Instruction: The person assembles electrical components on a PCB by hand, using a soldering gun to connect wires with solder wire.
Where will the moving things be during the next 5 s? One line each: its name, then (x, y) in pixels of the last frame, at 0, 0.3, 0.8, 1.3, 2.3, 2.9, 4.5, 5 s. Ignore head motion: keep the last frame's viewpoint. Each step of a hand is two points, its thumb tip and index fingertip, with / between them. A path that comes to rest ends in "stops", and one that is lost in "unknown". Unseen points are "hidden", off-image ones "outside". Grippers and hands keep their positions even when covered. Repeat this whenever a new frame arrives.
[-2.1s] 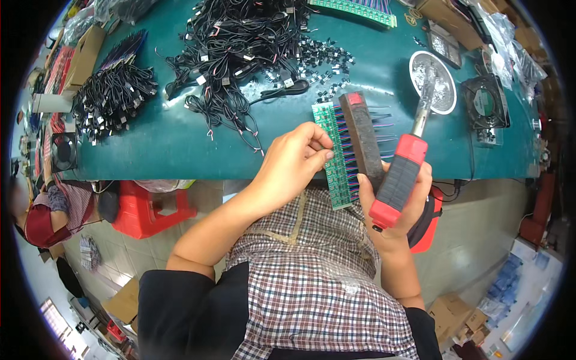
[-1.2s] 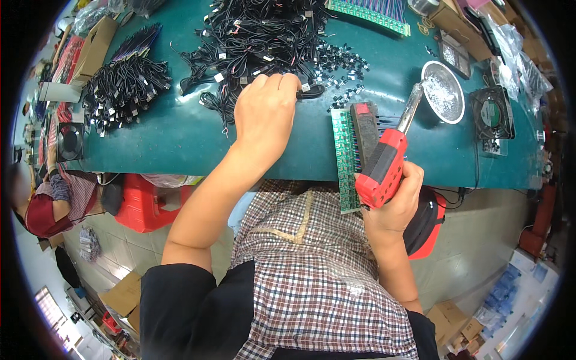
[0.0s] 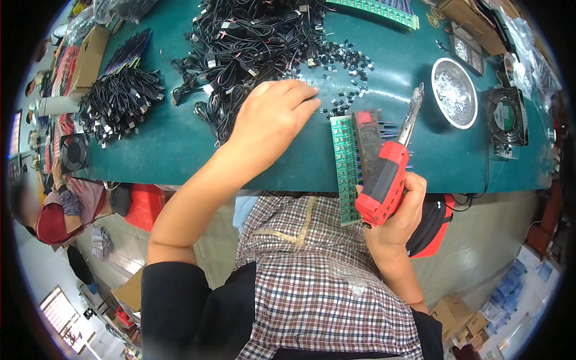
red soldering gun: (391, 163) (395, 168) (401, 171) (448, 199) (437, 231) (428, 236) (428, 228) (422, 232)
left hand: (299, 115)/(315, 99) (324, 114)/(344, 103) (297, 132)/(318, 122) (326, 133)/(326, 126) (325, 139)/(325, 133) (322, 144)/(326, 136) (324, 145)/(327, 137) unknown
right hand: (358, 187)/(398, 174) (361, 191)/(401, 177) (367, 194)/(405, 179) (385, 214)/(431, 196) (405, 283)/(411, 230) (384, 264)/(391, 250) (390, 254)/(396, 251) (382, 264)/(387, 248)

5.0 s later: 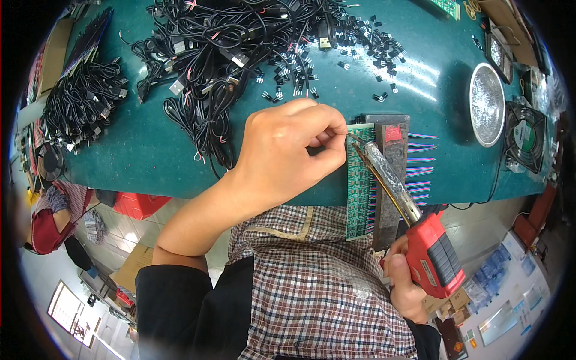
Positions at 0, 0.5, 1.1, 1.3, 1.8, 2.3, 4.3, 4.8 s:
red soldering gun: (426, 235) (425, 237) (440, 244) (444, 243) (442, 246) (429, 245) (418, 240) (433, 246)

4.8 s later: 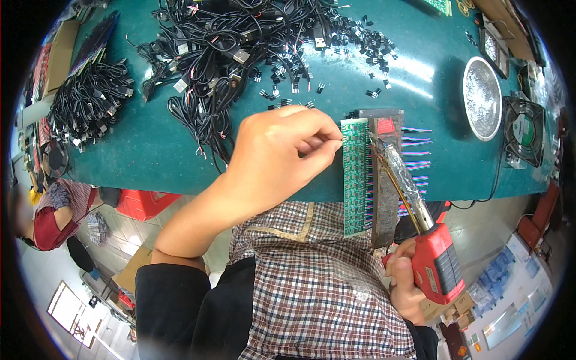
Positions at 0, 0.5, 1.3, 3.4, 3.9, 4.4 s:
red soldering gun: (435, 245) (438, 245) (421, 239) (426, 242) stops
left hand: (327, 141)/(331, 132) (315, 95)/(309, 93) (329, 149)/(334, 142) unknown

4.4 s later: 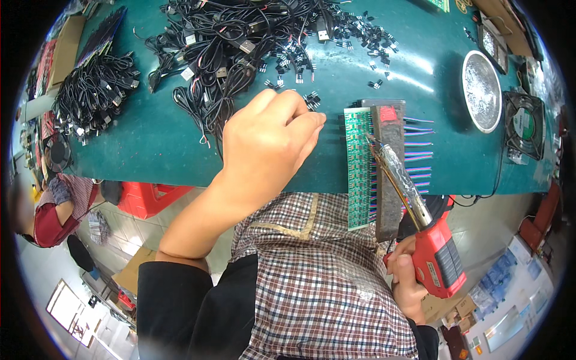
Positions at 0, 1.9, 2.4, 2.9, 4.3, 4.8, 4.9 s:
red soldering gun: (434, 239) (421, 239) (424, 241) (425, 240) (424, 236) (431, 237) (433, 239)
right hand: (394, 257)/(398, 255) (390, 255)/(390, 258) (382, 261)/(387, 252) (381, 262)/(386, 252) (386, 256)/(391, 250) (395, 253)/(400, 252) (394, 255)/(400, 252)

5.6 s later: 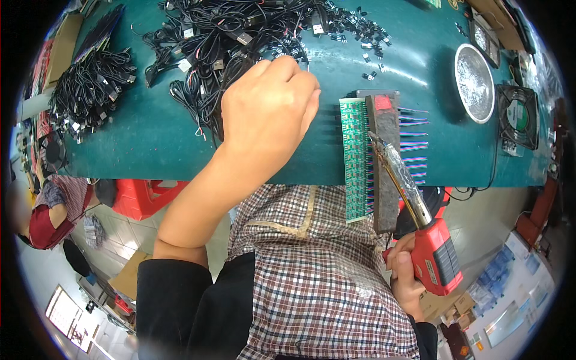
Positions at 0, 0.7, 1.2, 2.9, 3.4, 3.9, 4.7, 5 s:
red soldering gun: (433, 238) (430, 241) (418, 236) (415, 236) (414, 238) (422, 240) (425, 240) (428, 241)
left hand: (309, 95)/(308, 90) (331, 152)/(333, 146) (330, 151)/(334, 144) (331, 150)/(335, 142) (331, 150)/(336, 142) (330, 150)/(335, 142) (298, 107)/(299, 103) (299, 112)/(294, 111)
right hand: (394, 254)/(397, 252) (390, 257)/(395, 255) (386, 255)/(388, 248) (377, 257)/(382, 245) (377, 259)/(382, 247) (382, 259)/(386, 250) (389, 256)/(391, 255) (388, 257)/(390, 254)

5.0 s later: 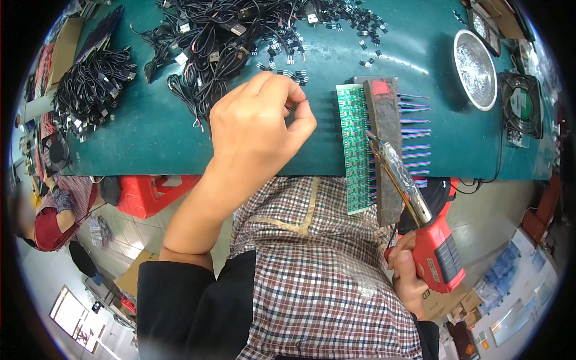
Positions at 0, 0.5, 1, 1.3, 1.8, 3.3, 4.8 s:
red soldering gun: (435, 237) (437, 236) (436, 236) (430, 235) (422, 231) (430, 237) (432, 239)
left hand: (299, 104)/(293, 103) (310, 126)/(310, 122) (330, 151)/(332, 144) (331, 148)/(335, 142) (331, 148)/(336, 141) (331, 148)/(336, 142) (288, 114)/(295, 106)

